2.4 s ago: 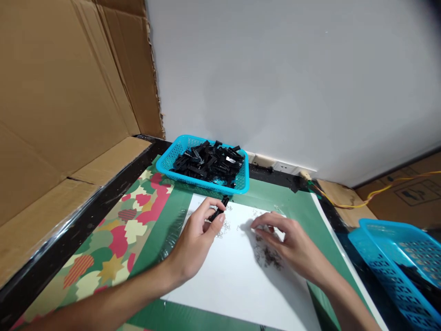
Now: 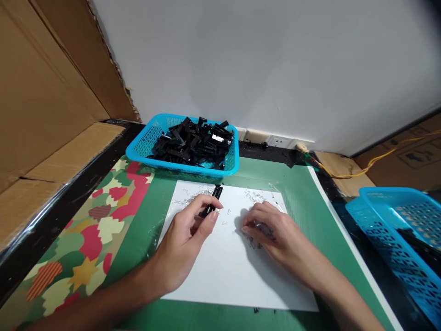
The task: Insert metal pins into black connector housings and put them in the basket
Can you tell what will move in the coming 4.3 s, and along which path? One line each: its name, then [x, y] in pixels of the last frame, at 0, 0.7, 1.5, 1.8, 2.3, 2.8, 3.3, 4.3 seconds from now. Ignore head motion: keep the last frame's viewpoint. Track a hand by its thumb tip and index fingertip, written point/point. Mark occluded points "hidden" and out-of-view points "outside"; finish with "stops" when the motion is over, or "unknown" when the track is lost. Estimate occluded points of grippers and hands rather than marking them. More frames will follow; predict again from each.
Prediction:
black connector housing: [212, 200] [212, 201] [210, 200] [211, 198] [220, 207] [216, 205] [220, 207] [227, 217]
left hand: [218, 211]/[219, 209] [220, 212]/[221, 212] [215, 209]/[219, 207] [217, 211]/[218, 213] [228, 224]/[227, 232] [225, 216]/[220, 231] [226, 221]/[222, 237] [220, 235]/[228, 203]
right hand: [246, 225]/[245, 233] [239, 220]/[228, 227] [237, 219]/[227, 224] [237, 219]/[230, 228] [231, 219]/[232, 230] [228, 224]/[225, 228] [231, 221]/[229, 229] [240, 238]/[229, 241]

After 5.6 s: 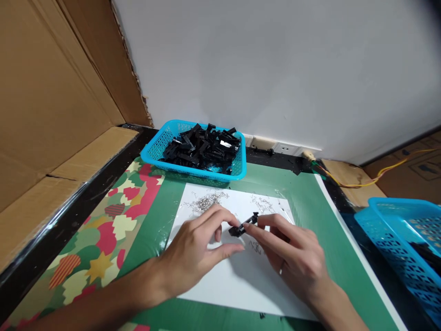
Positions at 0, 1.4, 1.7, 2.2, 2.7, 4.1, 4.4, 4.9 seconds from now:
black connector housing: [243, 225] [231, 232] [230, 233] [231, 235] [231, 235] hidden hidden hidden
thin metal rod tool: hidden [245, 221] [245, 220] [246, 219] [255, 222] hidden hidden hidden
left hand: [240, 243]/[235, 229] [226, 237]/[225, 245] [226, 237]/[226, 245] [226, 237]/[229, 244] [228, 235]/[231, 241] [214, 136]/[212, 138] [214, 135]/[208, 132] [221, 218]/[229, 212]
right hand: [265, 232]/[245, 228] [239, 210]/[219, 209] [237, 212]/[219, 209] [232, 213]/[213, 215] [246, 216]/[224, 213] outside [262, 215]/[257, 219] [240, 216]/[235, 223]

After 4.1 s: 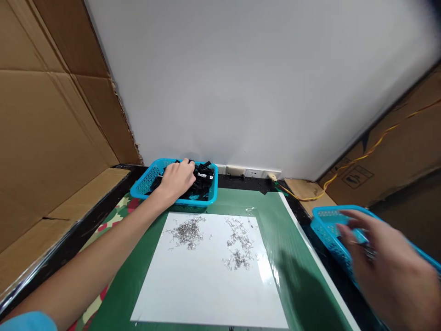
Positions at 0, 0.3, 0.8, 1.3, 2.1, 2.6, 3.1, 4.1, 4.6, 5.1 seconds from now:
black connector housing: hidden hidden [200, 219] [199, 220] [200, 224] [204, 243] [207, 246] stops
left hand: [191, 170]/[190, 172] [187, 171]/[184, 169] [193, 238]/[198, 231] [192, 237]/[198, 231] [196, 240]/[198, 232] [201, 254]/[204, 245] [202, 257]/[209, 250] [203, 261]/[211, 253] [202, 260]/[211, 253] [202, 258]/[211, 249]
right hand: [340, 231]/[341, 213] [228, 232]/[225, 236] [215, 237]/[211, 244] [217, 239]/[214, 244] [212, 238]/[210, 244] [222, 234]/[220, 240] [225, 237]/[221, 239] [227, 241]/[223, 245] [225, 243]/[225, 249] [225, 234]/[219, 233]

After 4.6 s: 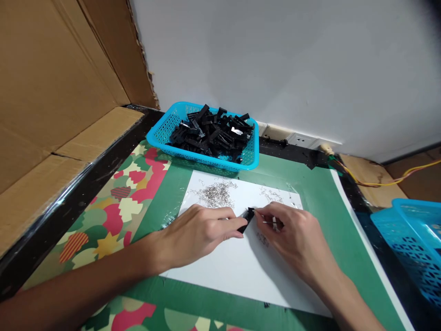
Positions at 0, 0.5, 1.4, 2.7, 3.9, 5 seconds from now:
black connector housing: [245, 220] [246, 219] [248, 220] [246, 207] [243, 218] [243, 214]
left hand: [239, 233]/[248, 226] [239, 231]/[249, 223] [237, 231]/[249, 225] [234, 225]/[249, 218] [237, 235]/[237, 226] [239, 231]/[233, 224]
right hand: [261, 216]/[259, 222] [271, 209]/[257, 205] [260, 194]/[248, 200] [263, 233]/[260, 239] [256, 228]/[245, 234] [246, 223]/[245, 235]

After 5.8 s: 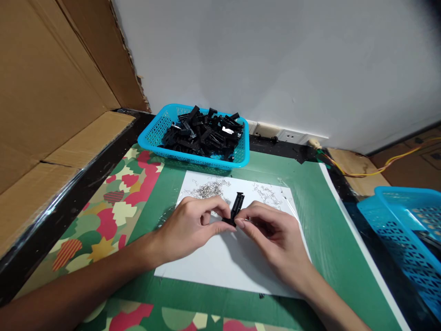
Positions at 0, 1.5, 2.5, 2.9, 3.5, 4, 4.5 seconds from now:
black connector housing: [236, 210] [235, 209] [235, 209] [237, 209] [241, 217] stops
thin metal rod tool: hidden hidden hidden hidden [262, 264] [269, 268] [271, 267]
left hand: [232, 226]/[226, 220] [229, 223]/[225, 220] [225, 223]/[226, 221] [225, 222]/[228, 224] [226, 230]/[230, 236] stops
right hand: [240, 220]/[235, 228] [242, 222]/[239, 231] [242, 222]/[239, 231] [246, 230]/[236, 233] [255, 243]/[241, 238] [257, 240]/[243, 239] [254, 238]/[241, 236]

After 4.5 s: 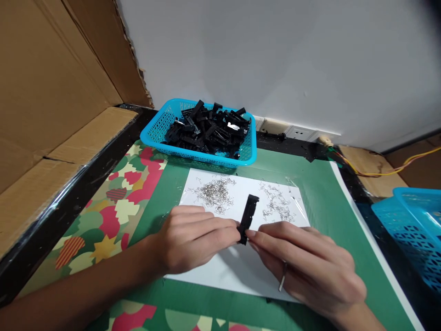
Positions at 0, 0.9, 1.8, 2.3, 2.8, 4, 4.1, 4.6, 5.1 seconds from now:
black connector housing: [247, 219] [243, 213] [245, 209] [248, 215] [249, 216] [245, 215] stops
thin metal rod tool: [283, 275] [282, 266] [299, 269] [293, 271] [295, 276] hidden hidden [279, 217] [259, 217]
left hand: [230, 231]/[236, 239] [235, 234]/[237, 233] [245, 230]/[235, 223] [245, 233]/[239, 230] [246, 236]/[241, 231] [235, 222]/[240, 217] [236, 224]/[240, 221] [231, 226]/[233, 231] [233, 228]/[232, 234]
right hand: [263, 241]/[249, 239] [263, 238]/[247, 230] [267, 228]/[258, 224] [259, 234]/[251, 235] [261, 237]/[251, 233] [275, 217]/[251, 198] [276, 214]/[253, 194] [264, 216]/[256, 232] [251, 218]/[248, 235]

